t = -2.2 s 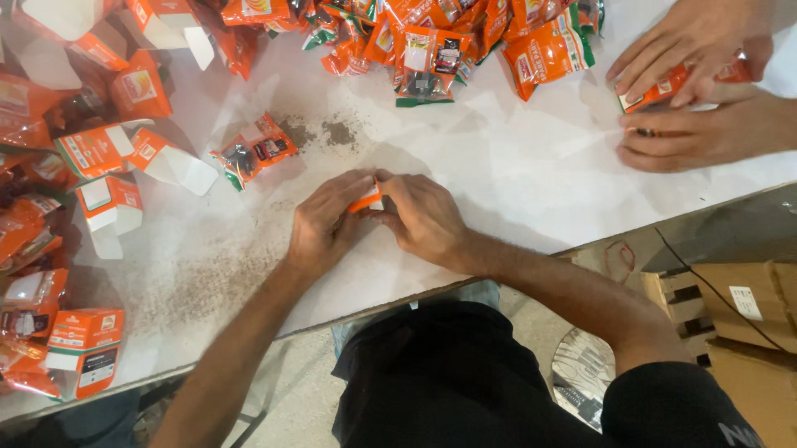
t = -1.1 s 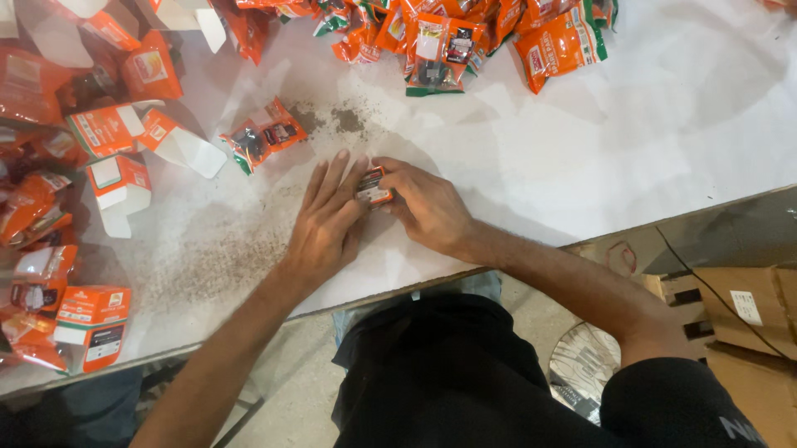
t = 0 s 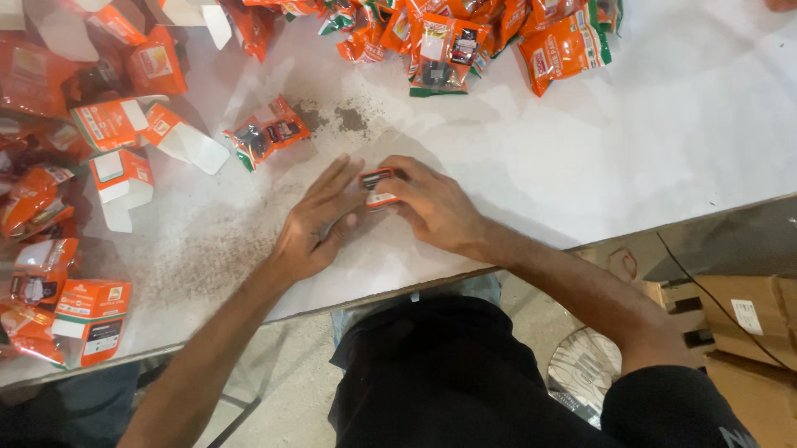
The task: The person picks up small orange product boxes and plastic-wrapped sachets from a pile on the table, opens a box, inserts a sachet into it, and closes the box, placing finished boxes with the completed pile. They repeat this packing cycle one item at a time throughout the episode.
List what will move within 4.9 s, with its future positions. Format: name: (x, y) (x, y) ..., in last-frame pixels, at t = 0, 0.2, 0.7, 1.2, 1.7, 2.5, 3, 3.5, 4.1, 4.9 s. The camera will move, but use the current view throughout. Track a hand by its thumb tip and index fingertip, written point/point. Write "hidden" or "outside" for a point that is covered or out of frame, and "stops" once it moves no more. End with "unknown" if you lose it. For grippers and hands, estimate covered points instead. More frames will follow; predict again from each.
small orange box: (380, 188) (507, 115) (603, 102) (603, 102) hidden hidden hidden hidden hidden hidden
small orange box: (168, 131) (168, 131) (354, 150) (405, 165) (389, 175) (382, 176) (387, 182) (392, 186) (394, 188) (546, 75)
small orange box: (181, 6) (181, 6) (181, 6) (181, 6) (181, 6) (181, 6) (181, 6) (181, 6) (181, 6) outside
orange plastic sachet: (267, 132) (267, 132) (267, 132) (344, 139) (395, 190) (375, 179) hidden hidden hidden hidden
left hand: (348, 216)/(362, 187) (217, 158)/(232, 104) (369, 180)/(337, 132) (332, 147)/(349, 117) (382, 199)/(385, 167) (382, 170)/(386, 159) (381, 178)/(387, 161) (390, 201)/(383, 185) (388, 209)/(386, 200) (212, 30)/outside
right hand: (399, 206)/(386, 187) (463, 169)/(464, 132) (364, 208)/(370, 130) (413, 194)/(419, 129) (403, 210)/(397, 161) (399, 207)/(391, 162) (400, 209)/(395, 180) (400, 206)/(405, 169) (403, 205)/(397, 173) (420, 170)/(427, 118)

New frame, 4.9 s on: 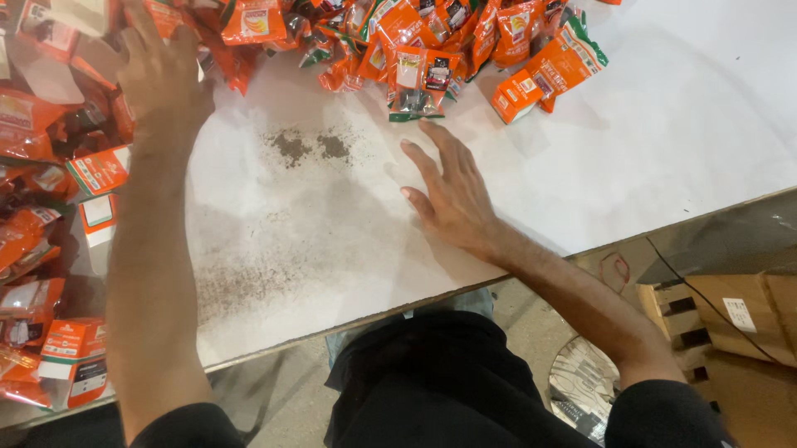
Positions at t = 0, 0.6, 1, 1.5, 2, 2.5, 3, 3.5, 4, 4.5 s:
small orange box: (162, 25) (373, 157) (383, 179) (369, 197) (365, 185) (359, 189) (366, 195) (369, 194) (450, 139) (503, 104)
small orange box: (100, 171) (100, 171) (100, 171) (100, 171) (100, 171) (100, 171) (100, 171) (100, 171) (100, 171) (385, 161)
orange plastic sachet: (234, 62) (242, 69) (260, 96) (370, 193) (364, 191) (352, 190) hidden hidden hidden hidden
left hand: (195, 66)/(182, 29) (267, 68)/(258, 70) (265, 111)/(262, 82) (385, 205)/(364, 185) (361, 188)/(351, 182) (358, 185)/(356, 175) (360, 184)/(363, 172) (367, 208)/(365, 194) (243, 188)/(214, 147) (365, 180)/(361, 132)
right hand: (403, 190)/(406, 141) (368, 188)/(380, 138) (385, 203)/(381, 158) (376, 212)/(370, 172) (375, 215)/(370, 167) (377, 217)/(365, 181) (373, 216)/(372, 185) (379, 214)/(387, 177) (432, 172)/(436, 128) (377, 180)/(385, 127)

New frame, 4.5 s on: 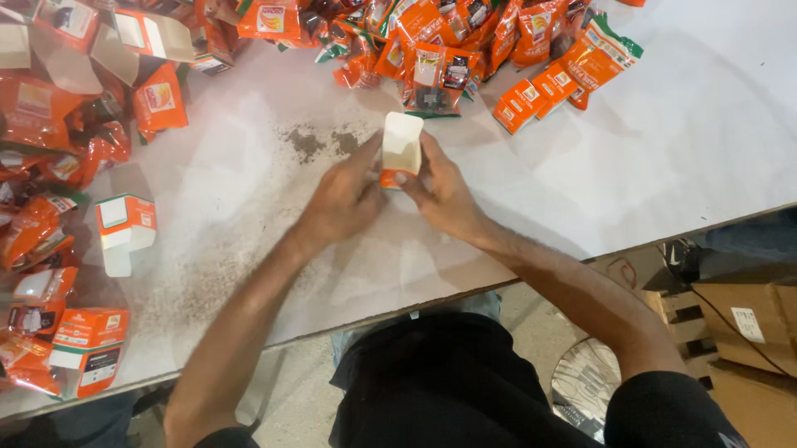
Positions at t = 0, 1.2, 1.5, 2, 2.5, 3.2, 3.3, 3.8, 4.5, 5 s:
small orange box: (400, 159) (376, 188) (372, 189) (372, 195) (377, 199) (382, 201) (410, 171) (490, 106) stops
small orange box: hidden hidden (221, 50) (221, 50) (221, 50) (221, 50) (221, 50) (345, 113) (421, 185) (397, 175)
orange plastic sachet: (357, 67) (382, 195) (377, 190) (371, 200) hidden hidden hidden hidden hidden hidden
orange plastic sachet: (438, 80) (438, 80) (438, 80) (438, 80) (438, 80) (438, 80) (438, 80) (438, 80) (422, 97) (401, 192)
left hand: (378, 178)/(375, 130) (379, 201)/(374, 187) (374, 180)/(361, 152) (364, 183)/(371, 181) (378, 211)/(371, 195) (386, 231)/(384, 205) (356, 192)/(353, 165) (335, 99)/(323, 64) (406, 111)/(435, 93) (384, 211)/(398, 189)
right hand: (390, 178)/(399, 125) (389, 219)/(383, 171) (387, 221)/(387, 171) (387, 222)/(378, 189) (392, 216)/(399, 180) (386, 221)/(375, 175) (406, 197)/(402, 149) (404, 186)/(402, 147) (429, 181)/(418, 146) (397, 204)/(391, 150)

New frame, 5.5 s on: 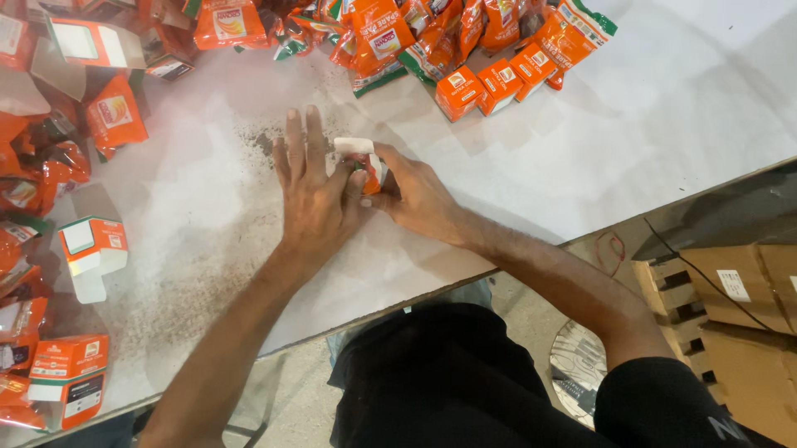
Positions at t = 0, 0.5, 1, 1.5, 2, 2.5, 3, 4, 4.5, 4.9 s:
small orange box: (362, 169) (355, 171) (354, 175) (362, 177) (387, 154) (498, 56) stops
small orange box: hidden hidden hidden hidden (252, 145) (394, 162) (401, 154) (358, 172) stops
orange plastic sachet: (380, 35) (380, 35) (380, 35) (380, 35) (380, 35) (380, 35) (366, 36) (363, 174) (358, 176) (358, 181)
left hand: (359, 174)/(352, 162) (350, 164)/(354, 157) (354, 168)/(356, 165) (363, 191)/(358, 175) (342, 200)/(342, 183) (364, 159)/(386, 132) (365, 92)/(324, 12) (367, 182)/(367, 164) (365, 175)/(369, 166) (356, 168)/(359, 168)
right hand: (368, 200)/(366, 144) (371, 201)/(380, 148) (381, 199)/(363, 166) (375, 195)/(373, 156) (391, 172)/(378, 130) (393, 180)/(404, 150) (405, 180)/(412, 137) (373, 209)/(370, 164) (369, 210)/(371, 149) (366, 206)/(377, 150)

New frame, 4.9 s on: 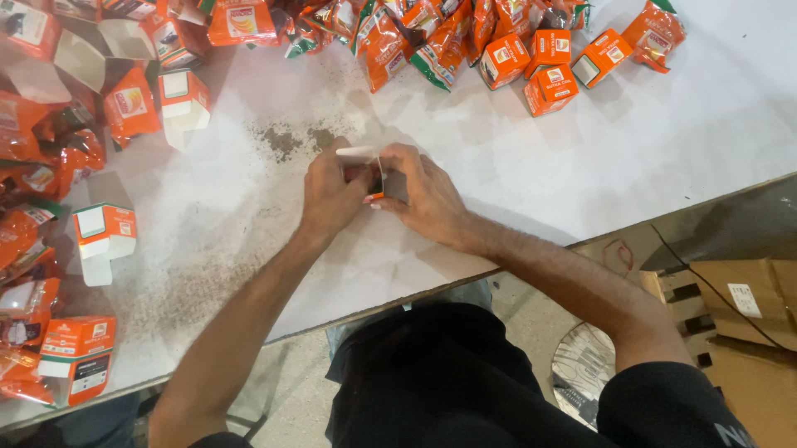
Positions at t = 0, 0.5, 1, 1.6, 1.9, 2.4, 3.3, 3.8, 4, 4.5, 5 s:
small orange box: (364, 175) (363, 178) (370, 180) (370, 178) (488, 84) stops
small orange box: (183, 98) (183, 98) (183, 98) (183, 98) (224, 98) (355, 170) (356, 174) (354, 176) (353, 177) (360, 182) (362, 181)
orange plastic sachet: (131, 106) (131, 106) (131, 106) (131, 106) (131, 106) (168, 106) (359, 181) (354, 177) (347, 177) hidden hidden
left hand: (363, 167)/(365, 166) (360, 173)/(365, 161) (374, 194)/(370, 176) (353, 203)/(351, 171) (217, 126)/(209, 108) (171, 146)/(163, 98) (357, 185)/(357, 162) (354, 165)/(361, 157) (354, 176)/(361, 160) (357, 183)/(359, 163) (357, 200)/(357, 183)
right hand: (371, 204)/(384, 149) (380, 204)/(373, 180) (379, 201)/(389, 161) (391, 200)/(387, 189) (395, 169)/(399, 120) (360, 193)/(362, 143) (374, 205)/(363, 165) (364, 206)/(376, 149) (370, 206)/(362, 172) stops

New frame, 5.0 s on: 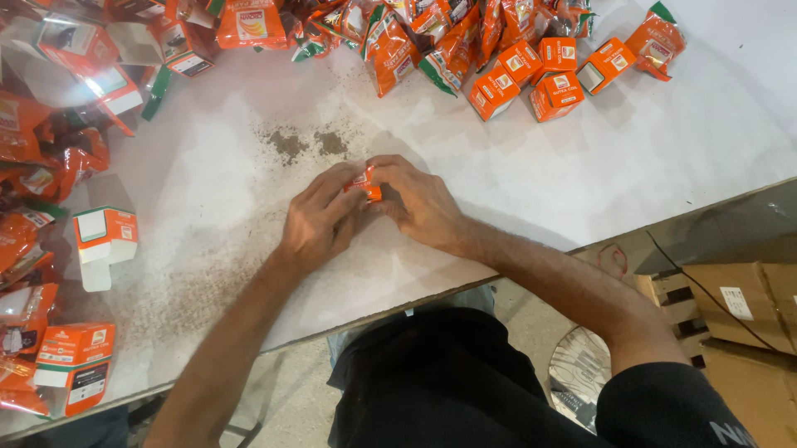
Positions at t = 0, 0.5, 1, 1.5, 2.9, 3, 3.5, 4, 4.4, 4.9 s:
small orange box: (367, 184) (451, 125) (473, 112) stops
small orange box: (106, 236) (106, 236) (377, 170) (376, 159) (355, 189) (356, 189) (354, 186) (352, 190) (358, 193) (364, 194)
orange plastic sachet: hidden hidden hidden (351, 67) (355, 195) (361, 199) (354, 188) (348, 189) (356, 195) hidden
left hand: (362, 203)/(362, 186) (228, 195)/(174, 164) (330, 141)/(328, 122) (337, 110)/(328, 65) (366, 216)/(343, 185) (362, 210)/(358, 179) (350, 192)/(327, 153) (341, 200)/(358, 178) (350, 179)/(358, 164) (361, 209)/(355, 199)
right hand: (376, 208)/(370, 177) (430, 164)/(433, 132) (377, 196)/(375, 147) (371, 183)/(384, 137) (368, 223)/(367, 177) (369, 219)/(364, 173) (369, 221)/(364, 172) (376, 217)/(360, 181) (374, 217)/(370, 191) (376, 215)/(384, 179)

